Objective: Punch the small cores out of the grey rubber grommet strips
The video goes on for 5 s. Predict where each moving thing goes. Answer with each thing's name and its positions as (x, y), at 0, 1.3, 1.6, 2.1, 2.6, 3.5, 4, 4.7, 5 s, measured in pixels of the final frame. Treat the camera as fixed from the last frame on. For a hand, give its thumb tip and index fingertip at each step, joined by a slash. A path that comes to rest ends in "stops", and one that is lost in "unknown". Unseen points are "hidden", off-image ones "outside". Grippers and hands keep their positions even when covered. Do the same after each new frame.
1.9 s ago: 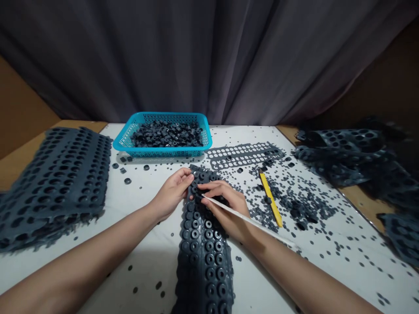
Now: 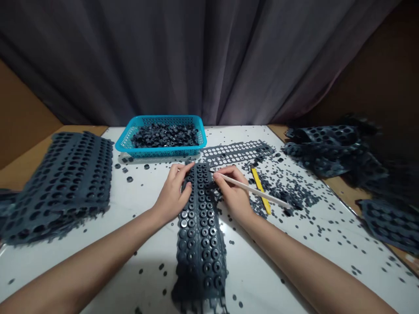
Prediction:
white stick tool: (253, 190) hidden outside outside outside (233, 300) (236, 275) (230, 285) (224, 259)
grey rubber grommet strip: (200, 229) (193, 230) (191, 235) (193, 235) (191, 236) (190, 232) (190, 238) (191, 229) (190, 233)
left hand: (190, 182)/(197, 163) outside outside outside outside outside outside outside outside
right hand: (215, 173)/(218, 176) outside/(183, 313) (197, 296)/(190, 294) (188, 308)/(187, 300) (192, 286)/(191, 282) (185, 277)/(186, 273) (190, 247)/(190, 246) (187, 247)/(186, 246) (184, 244)/(185, 244)

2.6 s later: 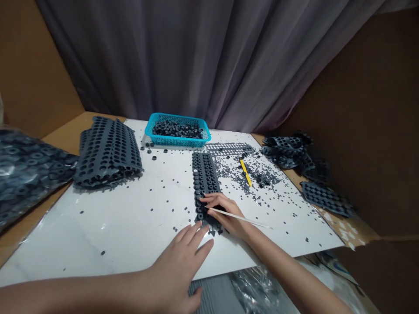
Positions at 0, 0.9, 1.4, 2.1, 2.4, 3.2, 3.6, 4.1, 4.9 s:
white stick tool: (240, 217) (234, 210) (235, 201) (231, 209) (228, 194) (228, 193) (224, 186) (226, 189) (224, 176)
left hand: (191, 289)/(214, 243) (191, 291)/(213, 244) (192, 291)/(213, 244) (191, 292)/(213, 244) (193, 291)/(213, 244) (206, 295)/(213, 243) (197, 291)/(212, 242) (203, 292)/(212, 242) (201, 282)/(213, 241)
right hand: (210, 208)/(209, 208) (206, 204)/(206, 204) (208, 190)/(207, 193) (204, 194)/(203, 195) (204, 189)/(204, 191) (206, 180)/(203, 182) (202, 186)/(202, 187) (203, 179)/(201, 182) (201, 173)/(200, 174)

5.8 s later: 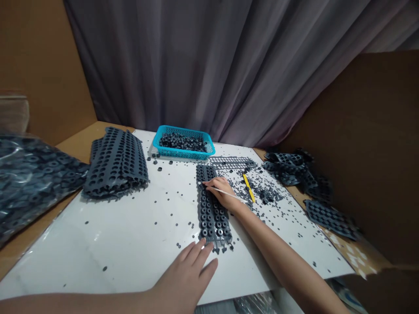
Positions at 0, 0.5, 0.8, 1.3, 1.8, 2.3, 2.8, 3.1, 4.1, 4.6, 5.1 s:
white stick tool: (229, 194) (227, 189) (227, 187) (227, 194) (262, 184) (277, 205) (298, 194) (309, 157) (326, 167) (299, 178) (294, 179)
grey rubber grommet strip: (211, 202) (211, 202) (211, 202) (212, 204) (212, 204) (233, 188) (270, 187) (302, 174) (273, 164) (265, 172) (258, 172)
left hand: (203, 307)/(216, 260) (205, 301)/(216, 261) (205, 298)/(217, 261) (206, 287)/(216, 261) (210, 281)/(217, 253) (242, 213)/(248, 219) (233, 203)/(230, 194) (239, 194)/(235, 190) (238, 162)/(235, 162) (237, 165)/(233, 169) (226, 176)/(222, 174)
right hand: (207, 187)/(206, 188) (206, 189)/(206, 190) (207, 188)/(206, 189) (205, 185)/(204, 186) (248, 177)/(246, 180) (260, 191)/(253, 183) (294, 167)/(289, 172) (315, 136)/(311, 145) (303, 160)/(309, 173) (288, 174)/(295, 181) (284, 177)/(291, 185)

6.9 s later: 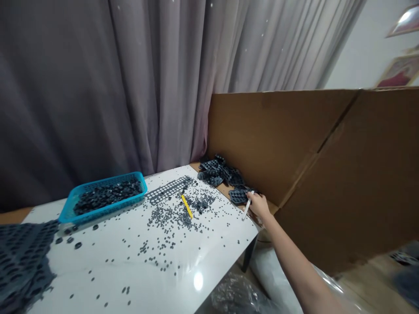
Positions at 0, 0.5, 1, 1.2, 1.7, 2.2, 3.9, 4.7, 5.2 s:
white stick tool: (247, 207) (234, 161) (167, 275) (172, 287) outside outside hidden (185, 281) (189, 293)
grey rubber grommet strip: (242, 195) (221, 171) (119, 258) (135, 256) (137, 258) (127, 278) (128, 301) (123, 313) outside
right hand: (249, 203)/(248, 200) (228, 152)/(234, 153) (145, 256)/(160, 244) (159, 262)/(169, 262) (161, 295)/(156, 303) outside unknown

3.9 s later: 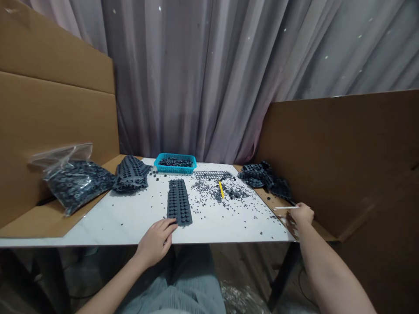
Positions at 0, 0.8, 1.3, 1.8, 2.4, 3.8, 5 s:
white stick tool: hidden (208, 218) (209, 224) (208, 231) (210, 222) (211, 224) (211, 221)
left hand: (169, 235)/(178, 228) (183, 245)/(194, 229) (180, 240)/(193, 228) (179, 240)/(192, 229) (179, 241)/(192, 228) (180, 243)/(192, 229) (181, 244)/(192, 229)

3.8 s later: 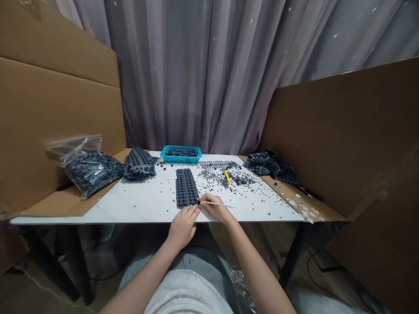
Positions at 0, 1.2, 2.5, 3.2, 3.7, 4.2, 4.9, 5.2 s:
white stick tool: (219, 204) (219, 201) (215, 200) (212, 205) (212, 206) (211, 210) (217, 195) (217, 196)

